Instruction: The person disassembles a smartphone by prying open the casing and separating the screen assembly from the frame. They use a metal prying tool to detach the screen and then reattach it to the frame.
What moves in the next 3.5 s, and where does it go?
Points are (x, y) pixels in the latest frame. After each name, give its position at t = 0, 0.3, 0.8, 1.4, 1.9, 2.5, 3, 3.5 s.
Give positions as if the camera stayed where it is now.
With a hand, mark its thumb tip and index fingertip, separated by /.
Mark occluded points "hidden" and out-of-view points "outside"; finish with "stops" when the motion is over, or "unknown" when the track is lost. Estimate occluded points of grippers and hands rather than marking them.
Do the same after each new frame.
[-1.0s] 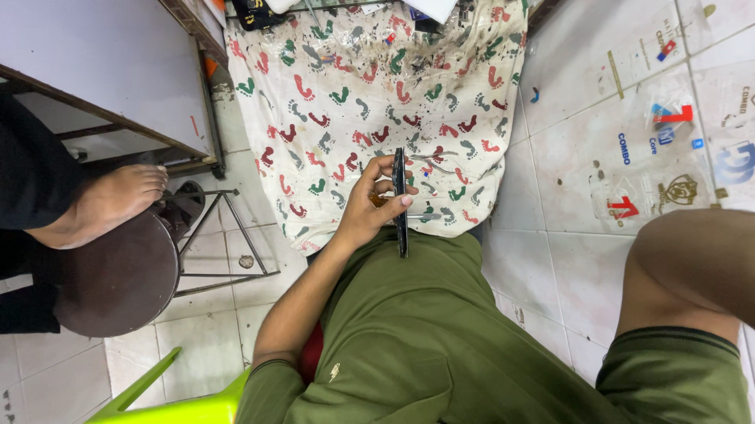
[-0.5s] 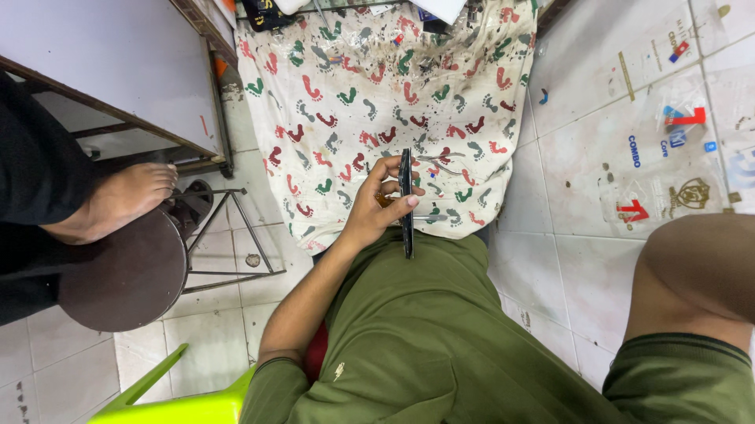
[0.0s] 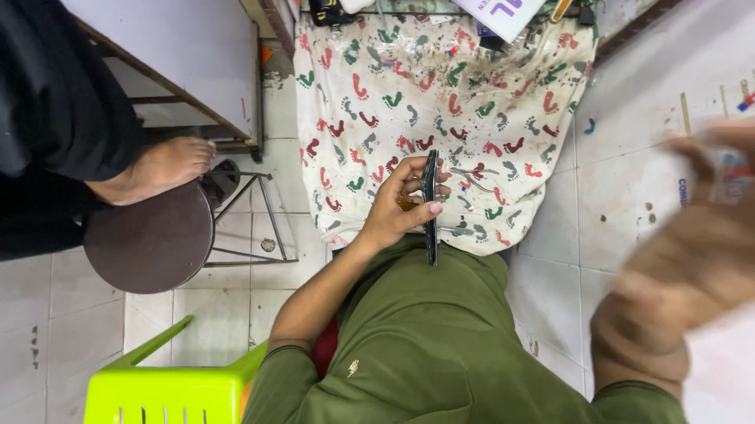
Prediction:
black smartphone frame with gray interior: (431, 206) (415, 206) (411, 200) (408, 190) (406, 182) (403, 188) stops
phone screen with blue film: (434, 206) (422, 207) (444, 196) (468, 196) (492, 192) (512, 199) (529, 209) (541, 223)
left hand: (438, 208)/(435, 165) (428, 204)/(417, 163) (431, 202)/(408, 159) (416, 200)/(406, 150) (400, 196)/(396, 145) (384, 210)/(392, 148) stops
right hand: (524, 235)/(627, 136) (416, 248)/(434, 175) (418, 237)/(450, 168) (430, 233)/(476, 174) (440, 225)/(513, 175) (452, 232)/(533, 181) (460, 237)/(538, 187) (467, 250)/(520, 196)

